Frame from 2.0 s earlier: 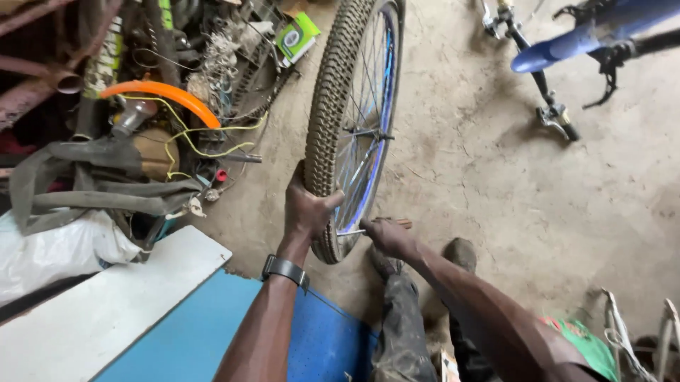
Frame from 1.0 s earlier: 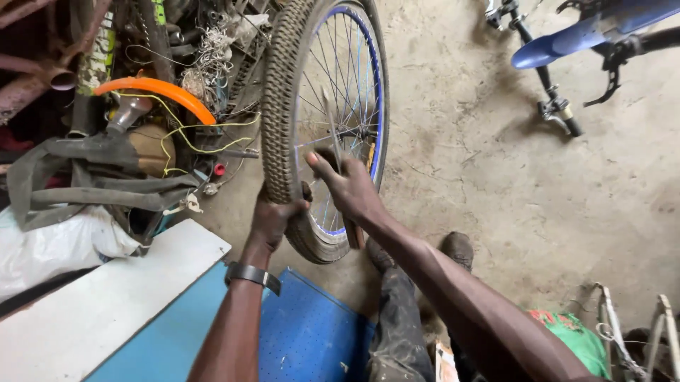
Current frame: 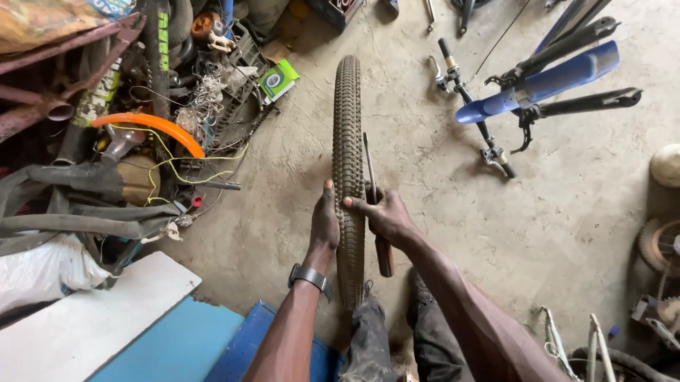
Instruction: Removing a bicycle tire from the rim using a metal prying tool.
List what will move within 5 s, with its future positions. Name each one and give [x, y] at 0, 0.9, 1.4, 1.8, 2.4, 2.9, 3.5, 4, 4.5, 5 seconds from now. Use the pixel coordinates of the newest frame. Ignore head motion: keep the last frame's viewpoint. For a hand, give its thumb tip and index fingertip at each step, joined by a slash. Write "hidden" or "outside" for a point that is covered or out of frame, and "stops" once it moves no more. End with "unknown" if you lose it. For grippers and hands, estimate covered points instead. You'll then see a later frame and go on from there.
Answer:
bicycle wheel with blue rim and knobby tire: [350, 175] [321, 161] [322, 166] [324, 168] [324, 173] [338, 183] [323, 180] [316, 179] [317, 186] [315, 193]
screwdriver with wooden handle: [375, 202] [381, 226] [349, 239] [339, 266] [331, 317] [361, 240] [326, 227] [330, 244] [332, 242] [339, 269]
left hand: [338, 174]/[348, 181] [310, 184]/[286, 168] [287, 153]/[258, 151] [294, 161]/[257, 146] [302, 168]/[276, 159] [320, 188]/[294, 165] [295, 233]/[265, 202] [287, 239]/[264, 227] [298, 243]/[273, 232] [298, 238]/[278, 230]
right hand: [337, 199]/[354, 205] [374, 216]/[372, 210] [348, 249]/[342, 232] [344, 282]/[343, 254] [330, 326]/[327, 301] [364, 242]/[348, 240] [326, 230]/[324, 232] [330, 247]/[326, 250] [333, 245]/[332, 250] [339, 276]/[339, 275]

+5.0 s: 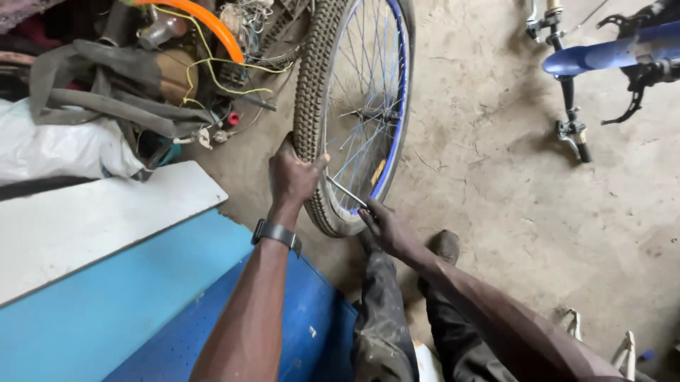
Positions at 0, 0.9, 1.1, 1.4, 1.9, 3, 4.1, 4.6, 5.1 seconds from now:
bicycle wheel with blue rim and knobby tire: [355, 108] [355, 108] [357, 109] [358, 113] [371, 116] [379, 78] [380, 92] [361, 93] [357, 96]
screwdriver with wooden handle: [363, 206] [377, 259] [383, 275] [347, 284] [380, 181] [376, 236] [390, 209] [344, 216] [354, 196]
left hand: [326, 156]/[306, 143] [331, 152]/[304, 140] [331, 159]/[304, 142] [332, 164]/[308, 149] [340, 158]/[321, 142] [360, 94]/[307, 57] [345, 154]/[327, 113] [324, 154]/[310, 133] [326, 153]/[311, 143]
right hand: [361, 212]/[362, 212] [389, 277]/[376, 243] [376, 271]/[370, 250] [346, 272]/[347, 256] [379, 183]/[376, 182] [376, 238]/[374, 216] [399, 211]/[386, 206] [344, 220]/[341, 219] [362, 194]/[354, 191]

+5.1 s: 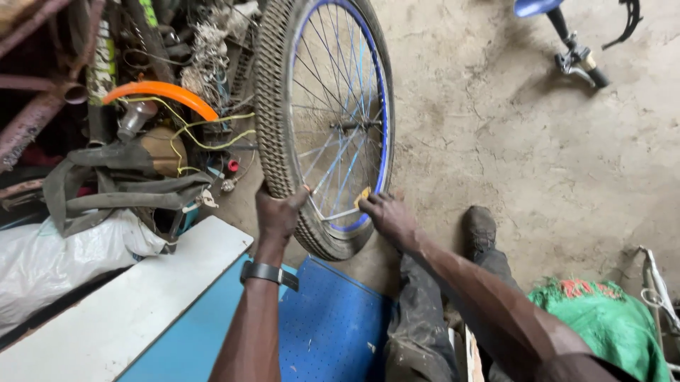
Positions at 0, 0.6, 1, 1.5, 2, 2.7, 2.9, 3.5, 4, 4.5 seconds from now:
bicycle wheel with blue rim and knobby tire: [325, 122] [339, 122] [347, 124] [385, 56] [408, 97] [406, 155] [401, 165] [400, 142] [384, 135] [382, 117]
screwdriver with wooden handle: [363, 209] [385, 197] [461, 162] [460, 149] [431, 118] stops
left hand: [313, 189]/[297, 182] [343, 189]/[327, 180] [364, 200]/[341, 185] [395, 98]/[367, 81] [449, 40]/[400, 25] [431, 149]/[402, 118] [413, 150]/[386, 124] [371, 114]/[383, 93] [359, 107]/[359, 81] [345, 79]/[317, 42]
right hand: [369, 209]/[360, 208] [392, 198]/[383, 195] [463, 174]/[459, 173] [455, 153]/[454, 154] [453, 30]/[431, 31] [392, 93]/[398, 91] [384, 122]/[400, 120] [383, 101]/[396, 100] [364, 98]/[377, 85] [376, 176]/[380, 136]

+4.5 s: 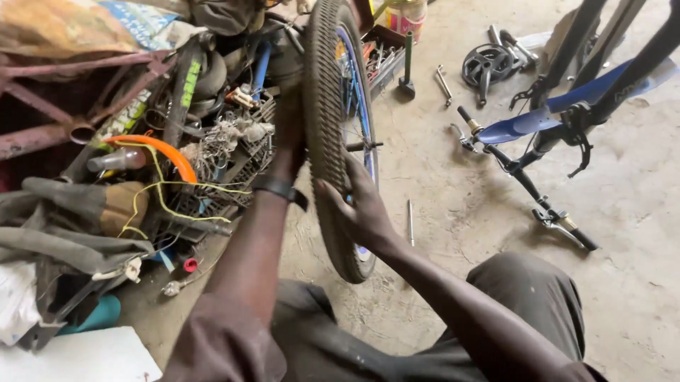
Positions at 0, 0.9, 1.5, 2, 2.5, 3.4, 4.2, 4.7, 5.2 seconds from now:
bicycle wheel with blue rim and knobby tire: [340, 140] [337, 118] [352, 116] [353, 115] [348, 118] [365, 119] [353, 124] [360, 135] [356, 134]
screwdriver with wooden handle: [411, 233] [413, 212] [380, 196] [327, 219] [353, 184] [345, 176] [337, 177] [330, 189] [338, 181]
left hand: [311, 99]/[295, 76] [306, 126]/[276, 89] [309, 112]/[288, 105] [320, 113]/[301, 101] [317, 128]/[296, 109] [319, 133]/[303, 116] [311, 134]/[292, 133] [321, 138]/[311, 136] [315, 137]/[303, 143]
right hand: [318, 183]/[333, 146] [404, 210]/[418, 203] [377, 196]/[368, 185] [320, 213]/[312, 197] [345, 188]/[342, 183] [329, 171]/[340, 190] [330, 181]/[332, 186] [325, 190]/[323, 206] [337, 186]/[338, 195]

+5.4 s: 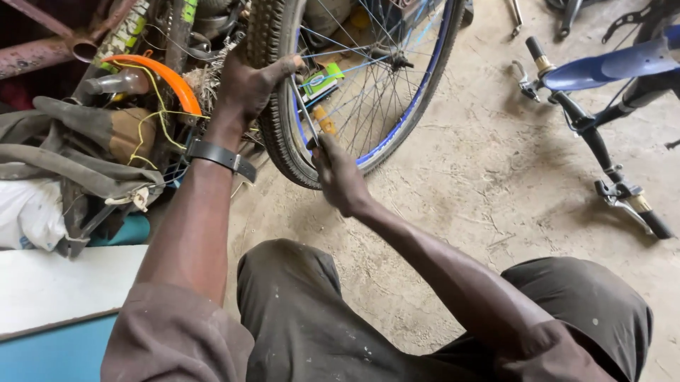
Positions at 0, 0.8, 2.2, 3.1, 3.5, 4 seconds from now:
bicycle wheel with blue rim and knobby tire: [356, 62] [346, 54] [335, 80] [355, 85] [350, 84] [348, 86]
screwdriver with wooden handle: [318, 142] [423, 199] [437, 204] stops
left hand: [299, 59]/[295, 52] [291, 49]/[280, 40] [344, 110]/[340, 94] [332, 147]/[357, 125] [332, 164]/[351, 148] outside/[351, 7]
right hand: [316, 153]/[310, 150] [425, 199]/[422, 202] outside/[334, 14] outside outside outside

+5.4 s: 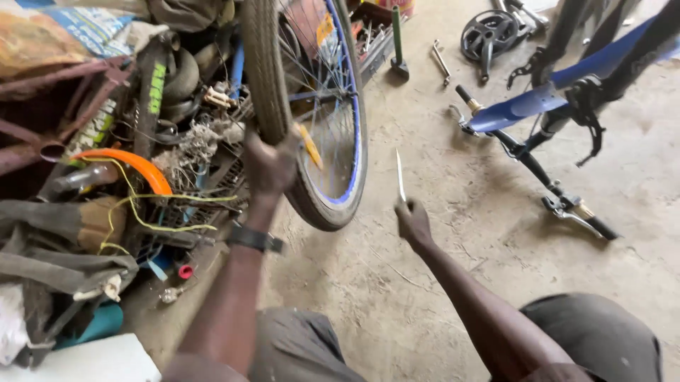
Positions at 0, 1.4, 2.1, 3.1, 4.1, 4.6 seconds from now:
bicycle wheel with blue rim and knobby tire: [308, 95] [300, 120] [275, 132] [305, 147] [302, 148] [298, 147]
screwdriver with wooden handle: [405, 202] [300, 241] [294, 186] [302, 182] [316, 233] [236, 324]
left hand: [308, 129]/[278, 114] [260, 63]/[250, 68] [240, 121]/[225, 97] [257, 139]/[230, 122] [264, 111]/[249, 105] [260, 106]/[245, 107]
right hand: [397, 206]/[399, 210] [293, 251]/[295, 214] [318, 180]/[309, 174] [311, 170]/[314, 176] [332, 218]/[327, 198] [274, 277]/[270, 237]

